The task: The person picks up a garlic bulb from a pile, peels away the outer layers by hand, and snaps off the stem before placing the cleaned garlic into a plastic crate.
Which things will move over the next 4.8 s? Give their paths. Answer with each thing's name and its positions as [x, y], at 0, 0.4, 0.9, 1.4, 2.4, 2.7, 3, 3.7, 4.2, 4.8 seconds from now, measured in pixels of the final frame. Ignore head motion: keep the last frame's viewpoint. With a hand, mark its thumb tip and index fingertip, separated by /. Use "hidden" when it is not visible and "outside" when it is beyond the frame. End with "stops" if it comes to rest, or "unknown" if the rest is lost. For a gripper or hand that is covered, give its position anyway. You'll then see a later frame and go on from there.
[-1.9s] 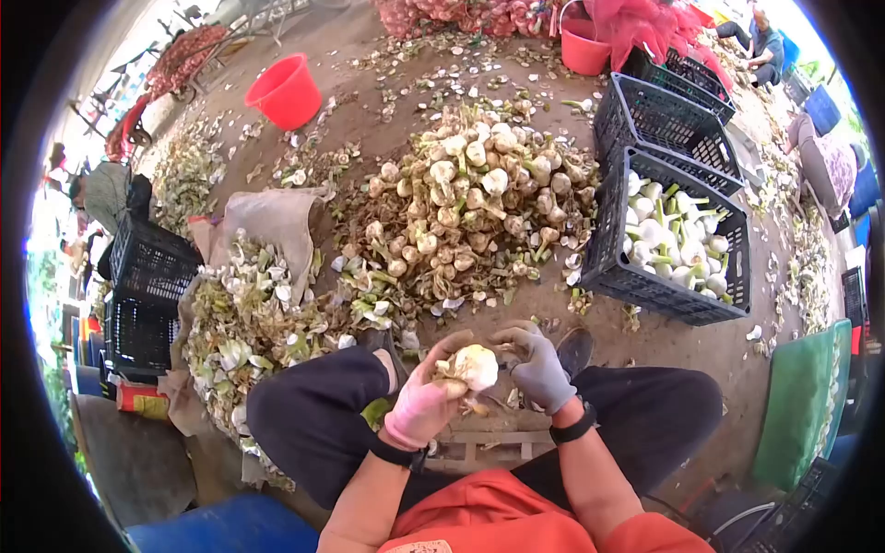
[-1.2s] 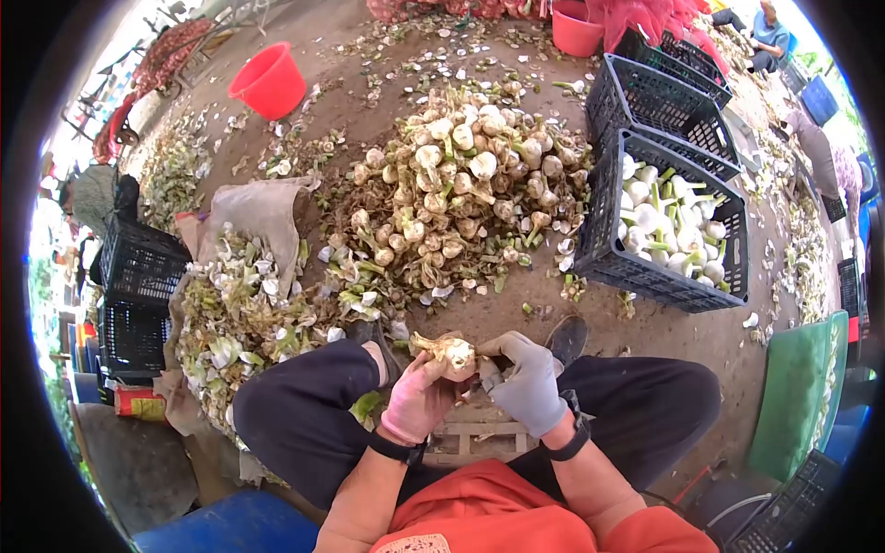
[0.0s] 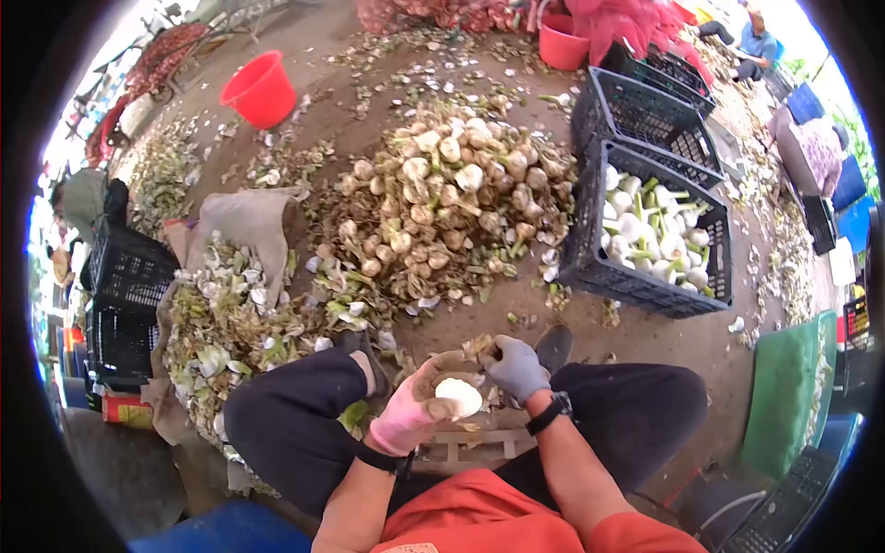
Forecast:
small garlic bulb: [458, 398] [447, 373] [534, 266] hidden hidden hidden hidden hidden hidden hidden
garlic bulb with short stem: [524, 231] [524, 231] [524, 231] [524, 231] [453, 354] [459, 354] [454, 355] [461, 357] [475, 377] [538, 268]
left hand: [449, 404]/[462, 357] [458, 390]/[436, 349] [472, 377]/[464, 355] [472, 362]/[467, 345] [442, 379]/[427, 346] [446, 376]/[433, 344] [416, 351]/[440, 345] [440, 366]/[444, 345] [455, 380]/[463, 360] [448, 359]/[430, 331]
right hand: [483, 359]/[491, 354] [455, 385]/[448, 356] [551, 259]/[536, 253] [494, 270]/[487, 257] [440, 349]/[435, 339] [461, 359]/[453, 343] [460, 362]/[457, 348] [464, 362]/[456, 334] [482, 340]/[478, 331] [541, 249]/[526, 247]

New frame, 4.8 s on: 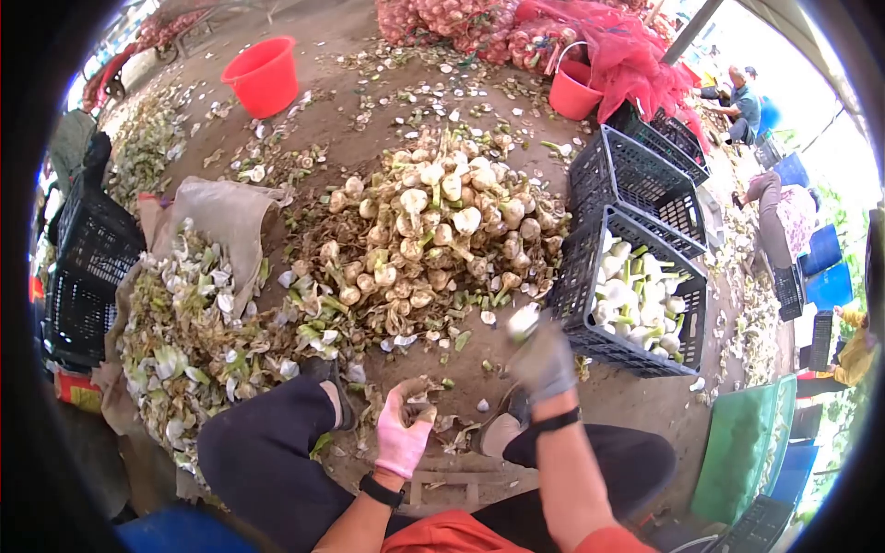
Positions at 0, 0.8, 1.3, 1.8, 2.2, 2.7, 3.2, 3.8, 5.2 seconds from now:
garlic bulb with green stem: hidden [447, 347] [429, 412] [432, 421] [424, 416] [437, 424] [430, 420] [432, 431] [588, 240]
left hand: [434, 413]/[417, 383] [427, 397]/[411, 366] [431, 428]/[418, 394] [438, 434]/[429, 404] [408, 410]/[435, 412] [434, 439]/[440, 405] [415, 419]/[430, 400] [424, 436]/[434, 413] [435, 417]/[411, 381]
right hand: [542, 315]/[525, 310] [439, 346]/[439, 334] [438, 392]/[434, 371] [453, 413]/[446, 397] [456, 416]/[450, 398] [476, 393]/[468, 370] [457, 423]/[451, 409] [459, 420]/[452, 401] [557, 268]/[555, 261]

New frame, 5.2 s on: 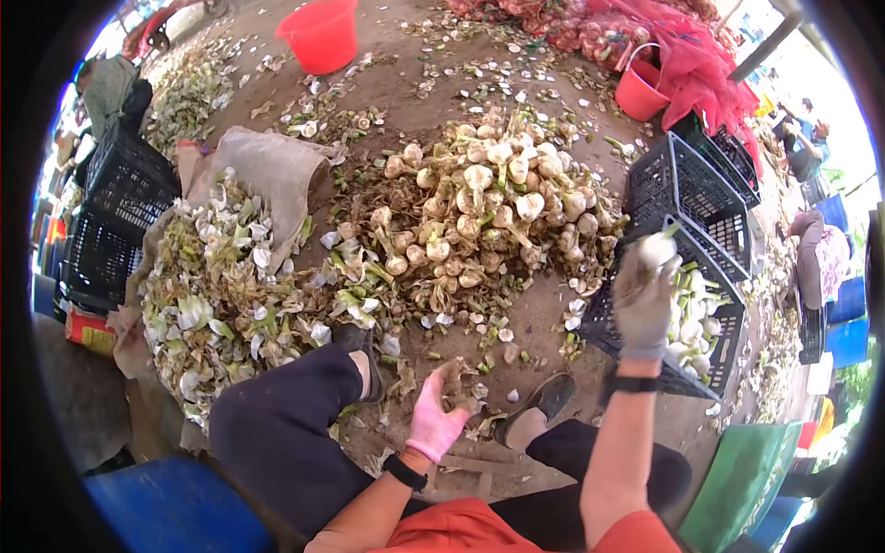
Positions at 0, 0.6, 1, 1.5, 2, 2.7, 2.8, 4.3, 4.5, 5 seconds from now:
garlic bulb with slender stem: hidden [469, 328] [464, 377] [467, 386] [471, 380] [484, 396] [482, 396] [470, 413] [472, 422] [469, 413]
left hand: [474, 406]/[455, 365] [458, 384]/[449, 355] [458, 413]/[467, 367] [461, 428]/[464, 393] [458, 405]/[476, 388] [485, 430]/[487, 392] [485, 426]/[486, 396] [485, 433]/[474, 385] [484, 443]/[477, 393] [479, 434]/[470, 385]
right hand: [623, 272]/[621, 265] [462, 320]/[461, 313] [497, 376]/[496, 350] [485, 400]/[475, 383] [499, 402]/[493, 389] [514, 408]/[510, 380] [503, 411]/[498, 390] [485, 431]/[482, 415] [489, 420]/[486, 409] [485, 429]/[480, 416]

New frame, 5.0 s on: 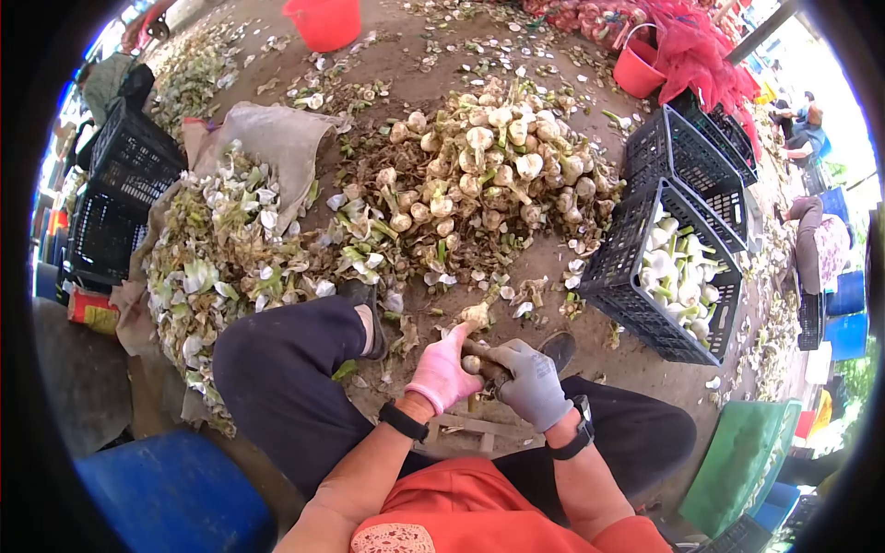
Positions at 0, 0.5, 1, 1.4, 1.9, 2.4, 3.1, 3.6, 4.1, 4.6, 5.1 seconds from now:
garlic bulb with slender stem: [472, 365] [489, 373] [560, 286] [625, 241] [693, 188] stops
large garlic bulb with stem: [474, 315] [474, 315] [474, 315] [474, 315] [463, 324] [474, 341] [469, 336] [485, 355] [476, 351] [477, 360] [479, 353]
left hand: [483, 375]/[473, 326] [492, 389]/[482, 333] [485, 346]/[471, 303] [460, 324]/[446, 295] [470, 330]/[452, 299] [474, 364]/[473, 320] [444, 327]/[475, 318] [486, 393]/[487, 332] [472, 357]/[485, 326] [478, 375]/[479, 319] [504, 378]/[480, 309]
right hand: [488, 368]/[483, 354] [517, 348]/[513, 342] [590, 281]/[581, 274] [504, 293]/[510, 286] [473, 331]/[475, 299] [491, 319]/[491, 302] [512, 344]/[507, 320] [536, 317]/[530, 295] [511, 350]/[509, 334] [514, 349]/[507, 331] [528, 337]/[523, 310]

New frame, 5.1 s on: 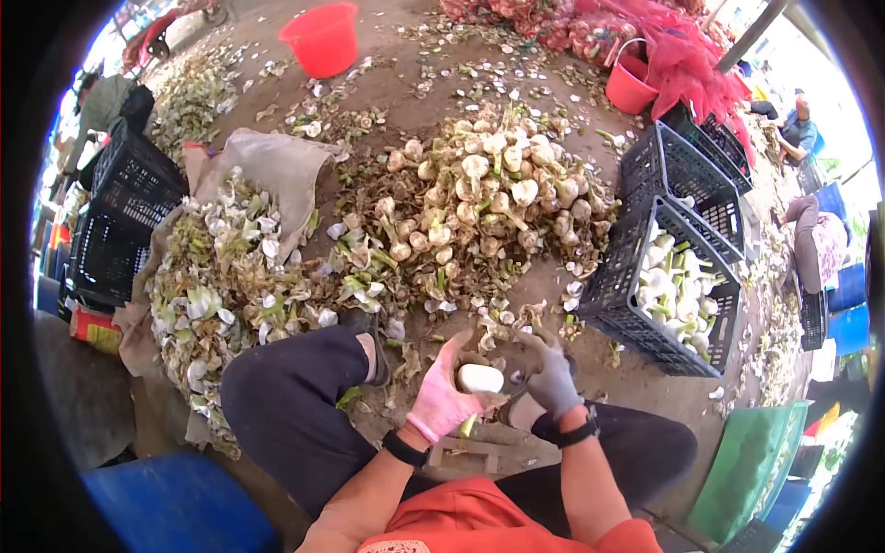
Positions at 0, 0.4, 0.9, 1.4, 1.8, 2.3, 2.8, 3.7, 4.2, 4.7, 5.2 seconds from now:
large garlic bulb with stem: [480, 379] [625, 297] hidden hidden hidden hidden hidden hidden hidden hidden hidden
garlic bulb with long stem: hidden hidden [524, 224] [466, 350] [468, 374] [462, 367] [498, 390] [482, 387] [480, 388] [480, 395] [504, 423]
left hand: [503, 404]/[479, 337] [499, 370]/[477, 323] [485, 353]/[473, 329] [476, 373]/[464, 326] [490, 394]/[466, 349] [466, 371]/[461, 344] [496, 406]/[499, 363] [475, 383]/[489, 370] [476, 382]/[483, 369] [471, 403]/[482, 382] [499, 421]/[507, 397]
right hand: [527, 362]/[522, 336] [622, 312]/[613, 297] [515, 222]/[516, 217] [511, 334]/[510, 315] [495, 361]/[486, 348] [492, 373]/[487, 359] [540, 343]/[539, 324] [510, 378]/[503, 362] [506, 387]/[503, 374] [507, 386]/[497, 367] [506, 378]/[501, 368]

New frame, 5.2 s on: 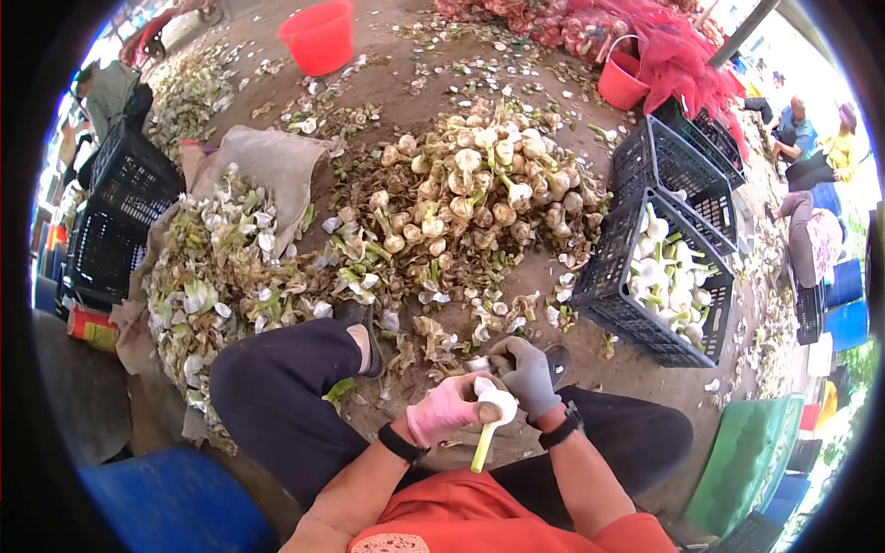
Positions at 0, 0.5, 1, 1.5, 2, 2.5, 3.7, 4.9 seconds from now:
garlic bulb with long stem: [496, 406] [475, 376] [538, 305] hidden hidden hidden hidden hidden
large pale garlic bulb: [520, 194] [520, 194] [520, 194] [520, 180] [461, 324] [466, 351] [487, 368] [477, 369]
left hand: [491, 404]/[499, 382] [492, 395]/[473, 346] [480, 358]/[459, 319] [472, 345]/[458, 321] [461, 350]/[453, 300] [472, 371]/[462, 320] [486, 388]/[485, 340] [461, 366]/[480, 347]
right hand: [499, 364]/[494, 355] [482, 364]/[481, 343] [549, 301]/[533, 289] [503, 200]/[513, 185] [480, 303]/[467, 296] [490, 333]/[482, 316] [539, 336]/[535, 315] [507, 352]/[507, 347]

